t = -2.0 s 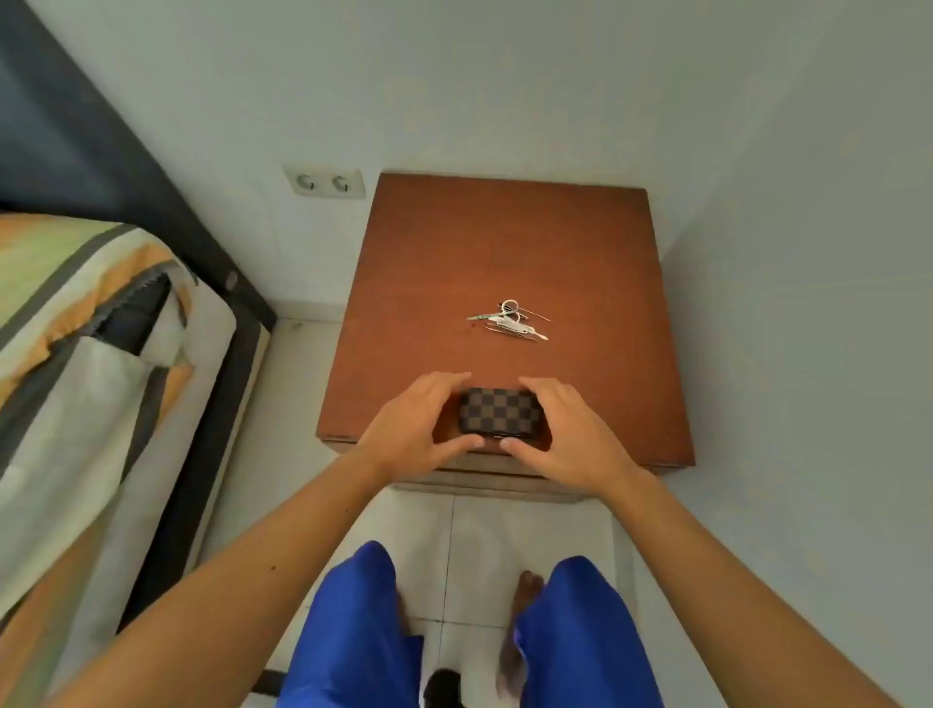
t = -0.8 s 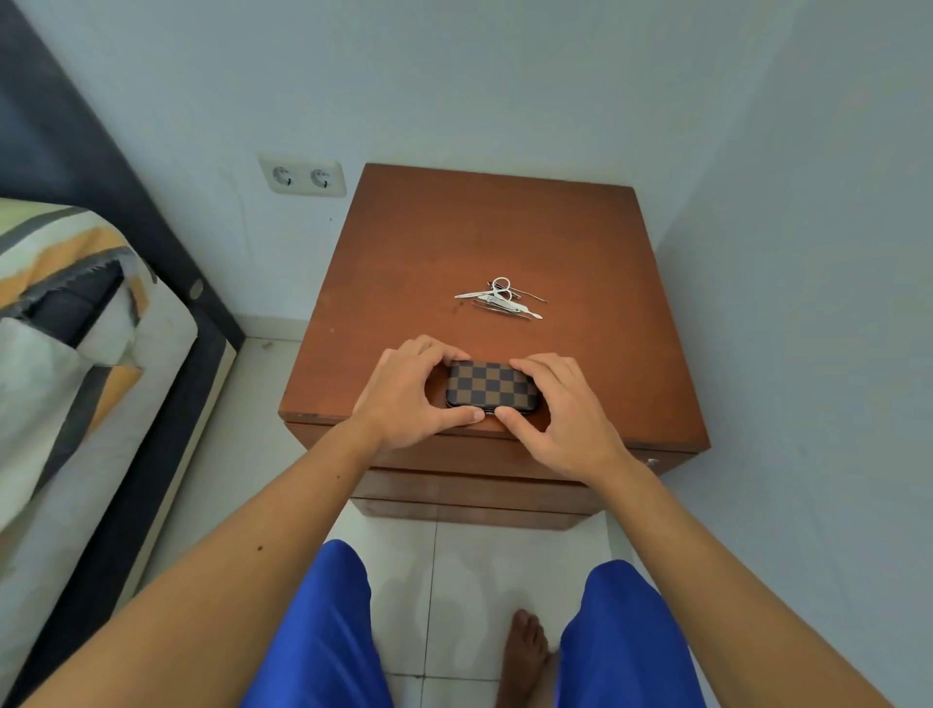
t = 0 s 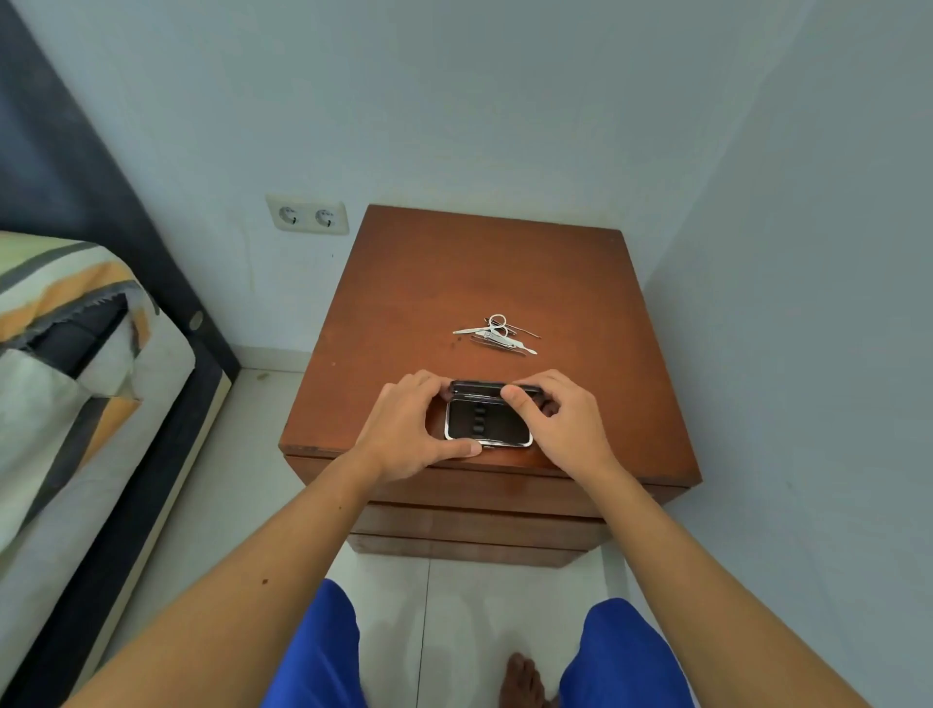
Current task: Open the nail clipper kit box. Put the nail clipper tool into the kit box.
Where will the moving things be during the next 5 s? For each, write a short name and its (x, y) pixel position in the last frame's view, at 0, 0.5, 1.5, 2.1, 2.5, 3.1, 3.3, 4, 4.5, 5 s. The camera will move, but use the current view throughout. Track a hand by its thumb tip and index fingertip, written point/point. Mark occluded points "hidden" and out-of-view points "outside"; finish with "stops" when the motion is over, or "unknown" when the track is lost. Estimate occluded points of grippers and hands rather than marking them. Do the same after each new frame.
silver straight nail clipper: (503, 339) (503, 339) (503, 339) (503, 339) (503, 339) (503, 339) (503, 339) (501, 336) (509, 344) (500, 405)
left hand: (479, 445)/(458, 394) (479, 446)/(459, 359) (445, 389)/(455, 376) (457, 437)/(454, 429) (477, 453)/(472, 437) (487, 449)/(457, 359) stops
right hand: (507, 387)/(509, 390) (512, 381)/(523, 367) (525, 426)/(531, 426) (529, 394)/(530, 397) (517, 379)/(517, 379) (521, 385)/(521, 378) (522, 359)/(521, 354) (491, 333)/(490, 332) (504, 328)/(505, 315) (497, 392)/(498, 384)

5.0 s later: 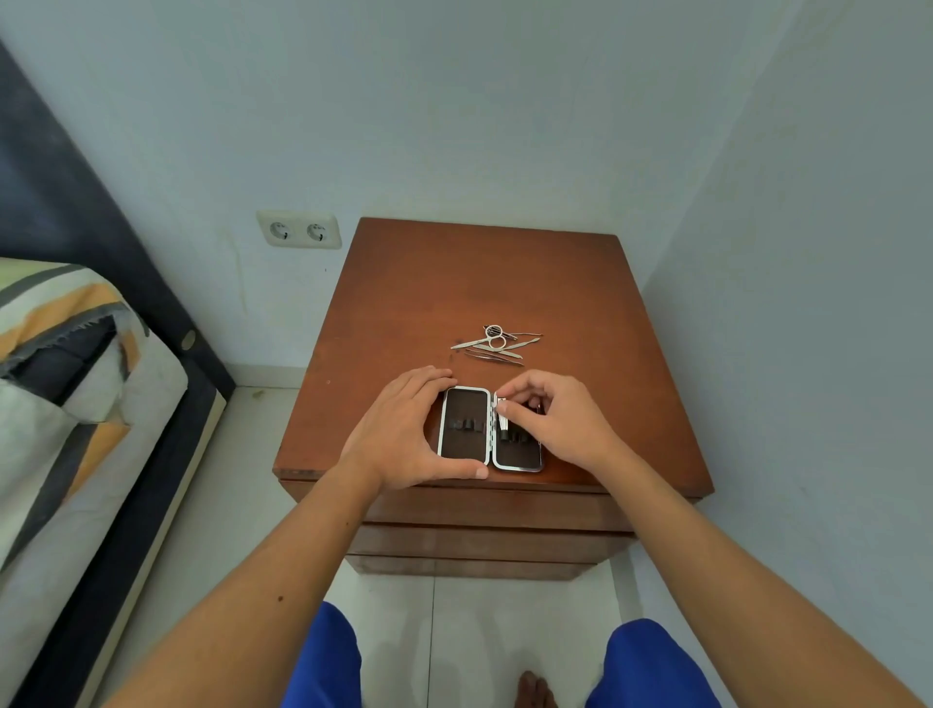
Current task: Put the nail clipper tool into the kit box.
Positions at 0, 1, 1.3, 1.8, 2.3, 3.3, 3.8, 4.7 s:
silver slanted nail clipper: (504, 340) (508, 337) (509, 337) (502, 330) (519, 341) (527, 370) (524, 372) (528, 410)
right hand: (499, 406)/(500, 398) (511, 363)/(507, 358) (511, 334)/(507, 332) (514, 330)/(509, 333) (525, 351)/(525, 345) (531, 370)/(529, 369) (525, 379)/(520, 365) (521, 398)/(519, 384)

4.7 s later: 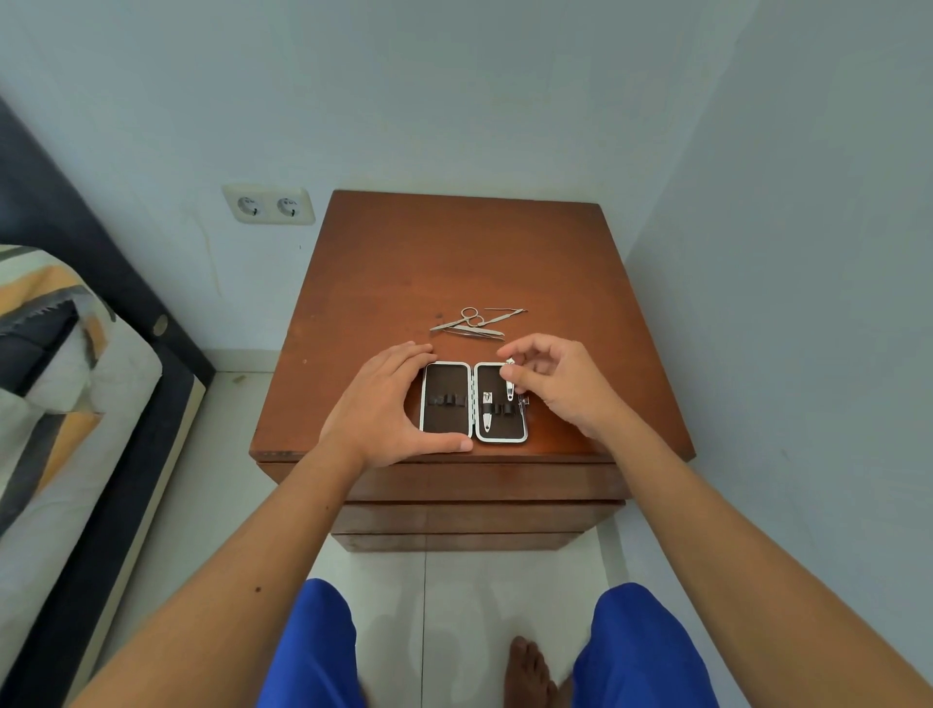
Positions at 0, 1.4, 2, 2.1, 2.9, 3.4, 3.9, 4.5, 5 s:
silver slanted nail clipper: (510, 382) (509, 412) stops
small silver scissors: (461, 320) (461, 320) (463, 320) (463, 318) (462, 322) (493, 315) (512, 328) (501, 369) (498, 381)
right hand: (503, 371)/(500, 356) (498, 335)/(496, 334) (446, 314)/(472, 303) (446, 315)/(472, 302) (466, 313)/(463, 318) (496, 316)/(495, 301) (507, 322)/(511, 307) (497, 362)/(497, 346) (491, 375)/(492, 358)

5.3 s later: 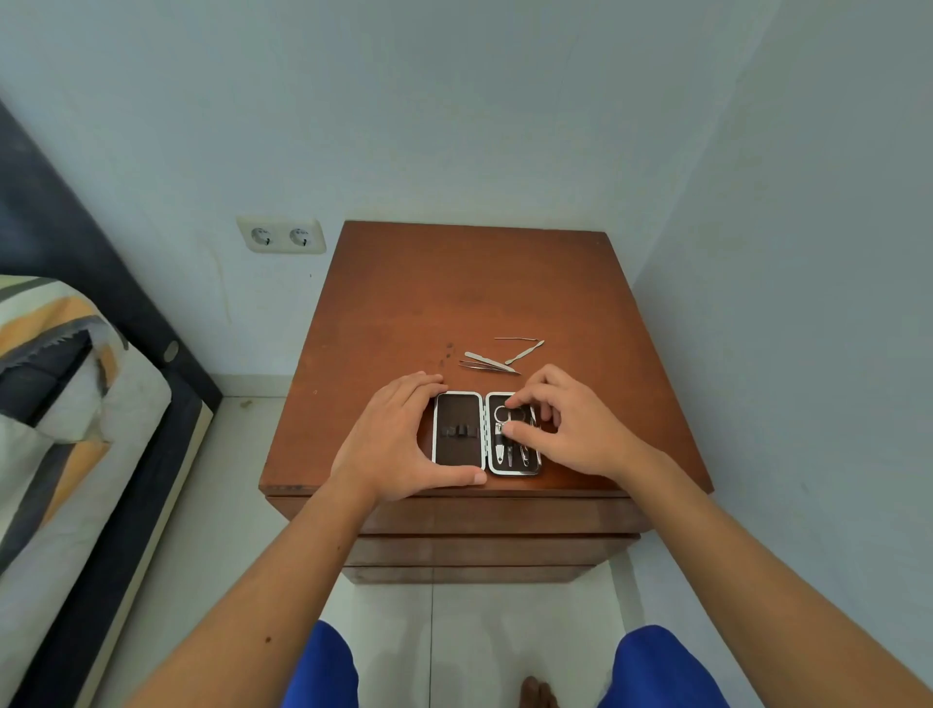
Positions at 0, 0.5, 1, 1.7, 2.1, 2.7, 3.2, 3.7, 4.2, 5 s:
metal cuticle pusher: (490, 369) (490, 369) (486, 368) (485, 363) (467, 388) (461, 421) (462, 437) stops
flat silver tweezers: (490, 362) (490, 362) (490, 362) (490, 362) (490, 362) (490, 362) (490, 362) (482, 355) (487, 358) (473, 409)
right hand: (506, 428)/(506, 404) (505, 456)/(507, 407) (492, 362)/(489, 355) (480, 355)/(475, 335) (464, 377)/(460, 355) (457, 415)/(454, 384) (456, 450)/(456, 402) (488, 353)/(487, 354) (488, 358)/(487, 323) (471, 418)/(467, 385)

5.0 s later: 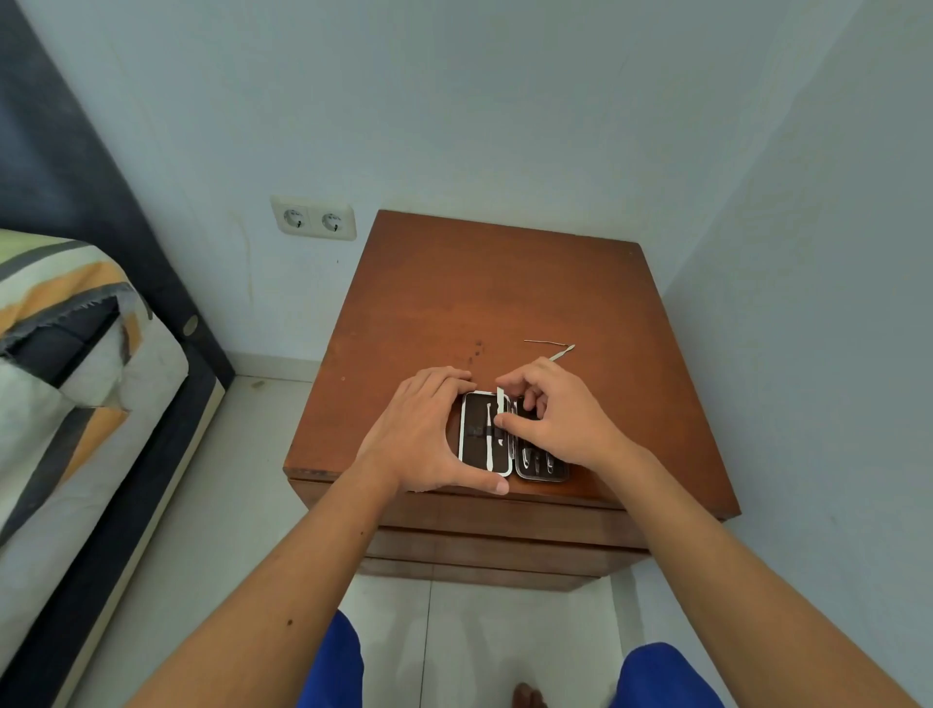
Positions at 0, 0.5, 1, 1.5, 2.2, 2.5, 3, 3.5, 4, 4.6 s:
flat silver tweezers: (501, 410) (502, 442) stops
thin metal ear pick: (547, 342) (547, 342) (547, 342) (535, 347) (515, 357) (484, 392) (478, 402) (474, 414) (472, 436) (462, 443)
left hand: (510, 482)/(478, 384) (508, 485)/(475, 383) (484, 479)/(468, 378) stops
right hand: (498, 419)/(497, 385) (499, 455)/(499, 410) (510, 412)/(511, 393) (533, 339)/(533, 341) (516, 347)/(507, 328) (490, 375)/(492, 365) (483, 388)/(485, 377) (476, 399)/(477, 384) (475, 446)/(476, 400) (538, 368)/(530, 362)

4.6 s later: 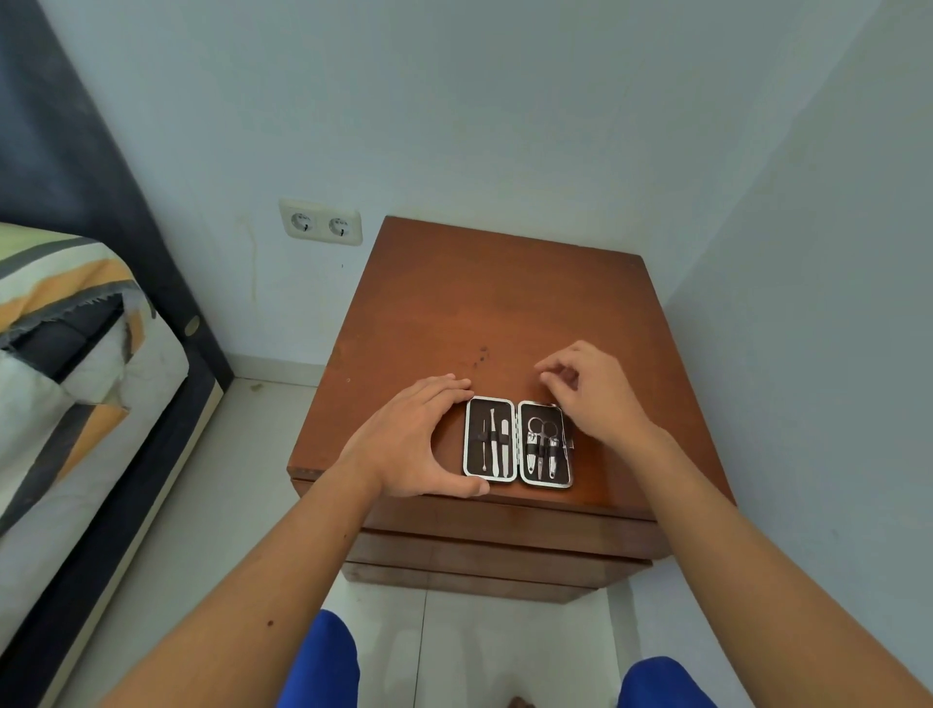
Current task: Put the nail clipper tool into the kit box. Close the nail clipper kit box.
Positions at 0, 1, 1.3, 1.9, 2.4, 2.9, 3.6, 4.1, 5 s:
slim metal cuticle knife: (551, 371) (475, 405) (476, 403) (468, 430) (468, 437) (474, 425) stops
left hand: (490, 484)/(472, 384) (491, 481)/(471, 381) (491, 483)/(473, 383) (491, 482)/(471, 383) (489, 482)/(472, 383) (491, 484)/(471, 383) (485, 449)/(474, 385) (467, 424)/(471, 380) (466, 398)/(492, 387)
right hand: (542, 374)/(534, 368) (484, 383)/(487, 374) (485, 380)/(483, 373) (470, 434)/(469, 396) (471, 462)/(474, 428) (524, 434)/(528, 404) (551, 500)/(565, 431) (541, 493)/(563, 502) (560, 415)/(547, 405)

